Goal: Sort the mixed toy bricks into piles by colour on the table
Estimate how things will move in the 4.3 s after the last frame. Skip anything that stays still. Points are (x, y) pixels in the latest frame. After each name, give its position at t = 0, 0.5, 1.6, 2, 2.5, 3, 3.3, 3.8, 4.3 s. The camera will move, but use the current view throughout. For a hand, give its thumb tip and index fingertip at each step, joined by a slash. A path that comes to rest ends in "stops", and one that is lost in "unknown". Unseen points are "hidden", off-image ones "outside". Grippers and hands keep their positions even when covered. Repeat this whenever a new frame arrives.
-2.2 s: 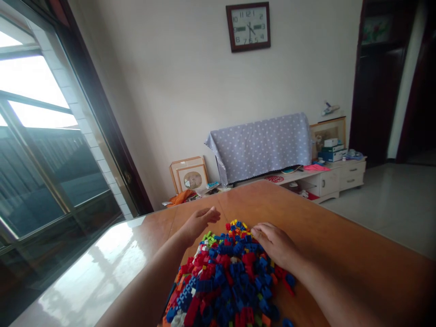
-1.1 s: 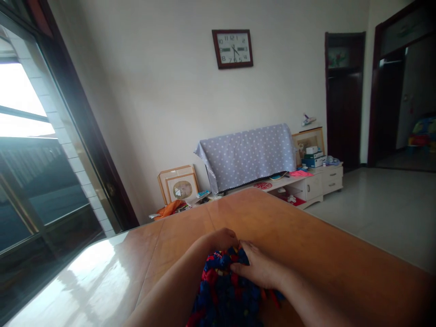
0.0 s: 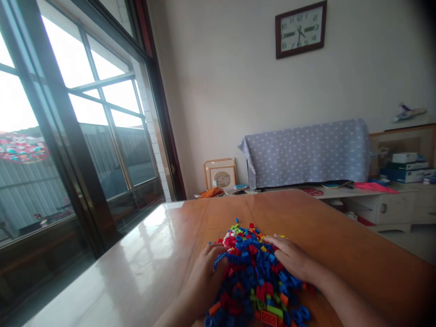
pile of mixed toy bricks: (253, 277) (245, 265) (254, 257) (256, 256) (260, 261) (258, 271) (251, 279) stops
left hand: (225, 260)/(229, 253) (225, 224)/(227, 221) (240, 214)/(241, 220) (256, 215)/(259, 229) (269, 222)/(271, 237) (247, 239)/(255, 247) (181, 250)/(190, 251) (216, 273)/(210, 258) (221, 252)/(222, 248)
right hand: (277, 253)/(264, 240) (276, 241)/(268, 235) (279, 227)/(277, 234) (279, 227)/(278, 234) (280, 227)/(277, 234) (279, 230)/(277, 237) (279, 234)/(277, 237) (272, 241)/(268, 241) (273, 237)/(269, 239)

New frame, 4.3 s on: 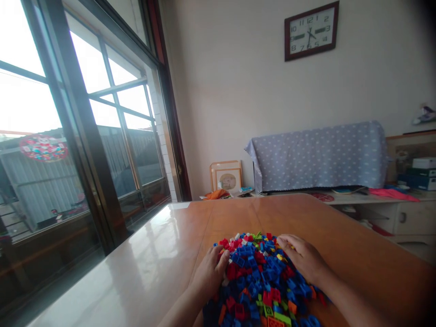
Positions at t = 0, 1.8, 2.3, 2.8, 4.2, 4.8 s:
pile of mixed toy bricks: (258, 279) (257, 270) (254, 274) (255, 275) (253, 276) (251, 274)
left hand: (228, 253)/(228, 249) (221, 249)/(228, 258) (210, 239)/(223, 245) unknown
right hand: (281, 241)/(277, 243) (224, 301)/(223, 272) outside/(205, 291) (201, 302)/(203, 281) (247, 257)/(246, 241) (260, 257)/(258, 251)

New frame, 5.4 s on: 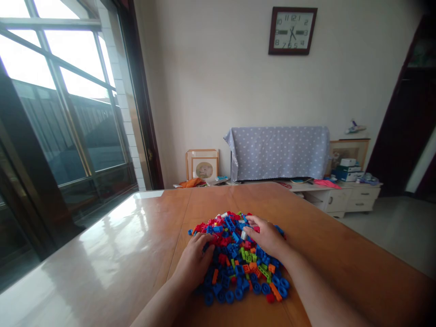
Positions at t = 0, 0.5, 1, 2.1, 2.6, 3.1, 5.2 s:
pile of mixed toy bricks: (237, 256) (235, 253) (236, 243) (239, 255) (237, 257) (236, 254) (234, 257)
small bunch of blue bricks: hidden hidden hidden hidden (200, 238) hidden (151, 247)
left hand: (213, 245)/(216, 242) (204, 242)/(203, 234) (213, 248)/(212, 238) (198, 240)/(200, 236) (206, 240)/(202, 233) unknown
right hand: (248, 227)/(246, 218) (263, 223)/(261, 221) (248, 228)/(240, 225) (267, 216)/(263, 216) (257, 220)/(254, 223) (257, 220)/(253, 224) (253, 226)/(252, 227)

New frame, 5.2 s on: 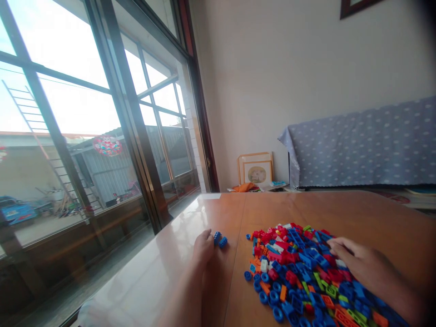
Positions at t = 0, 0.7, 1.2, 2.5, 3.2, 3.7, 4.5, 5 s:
blue toy brick: hidden hidden hidden hidden hidden hidden (242, 239) (233, 236)
left hand: (214, 235)/(214, 231) (223, 237)/(224, 230) (262, 248)/(266, 241) (228, 244)/(233, 242) (249, 247)/(255, 244) (254, 249)/(259, 245) (247, 243)/(246, 242) (239, 245)/(241, 247)
right hand: (335, 246)/(332, 246) (326, 247)/(321, 242) (316, 256)/(311, 252) (303, 260)/(295, 250) (301, 254)/(296, 242) (299, 259)/(293, 245) (293, 273)/(281, 248) (299, 266)/(289, 246)

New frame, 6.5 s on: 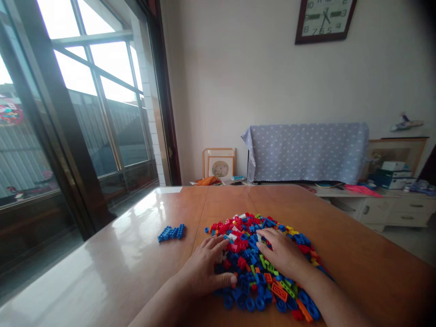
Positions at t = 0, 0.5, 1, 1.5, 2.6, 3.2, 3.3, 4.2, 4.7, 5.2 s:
pile of mixed toy bricks: (260, 263) (260, 262) (258, 263) (258, 262) (258, 265) (258, 265) (257, 263) (256, 263) (246, 263) (249, 265)
left hand: (235, 284)/(232, 242) (231, 269)/(231, 244) (222, 251)/(226, 247) (219, 245)/(222, 239) (219, 250)/(225, 241) (222, 250)/(226, 246) (238, 278)/(238, 249) (230, 269)/(230, 244) (219, 262)/(219, 243) (217, 262)/(215, 241)
right hand: (260, 243)/(256, 233) (255, 258)/(248, 247) (282, 233)/(276, 227) (287, 245)/(289, 248) unknown

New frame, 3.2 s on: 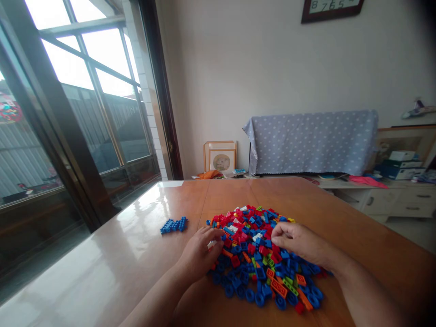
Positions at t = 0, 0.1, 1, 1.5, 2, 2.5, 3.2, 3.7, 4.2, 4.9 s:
pile of mixed toy bricks: (259, 256) (258, 254) (257, 254) (247, 254) (250, 256) (251, 257) (251, 257) (249, 254) (249, 252) (253, 252)
left hand: (222, 242)/(226, 238) (238, 269)/(239, 241) (231, 260)/(231, 236) (220, 253)/(220, 235) (218, 253)/(216, 233) (216, 252)/(215, 228) (232, 278)/(226, 232) (236, 287)/(234, 239) (231, 276)/(229, 238) (232, 274)/(229, 238)
right hand: (274, 241)/(276, 243) (277, 265)/(275, 259) (256, 219)/(253, 213) (231, 214)/(237, 214) (225, 233)/(228, 228) (235, 236)/(237, 234) (259, 208)/(262, 211) (243, 220)/(247, 219) (254, 232)/(254, 224) (282, 223)/(283, 223)

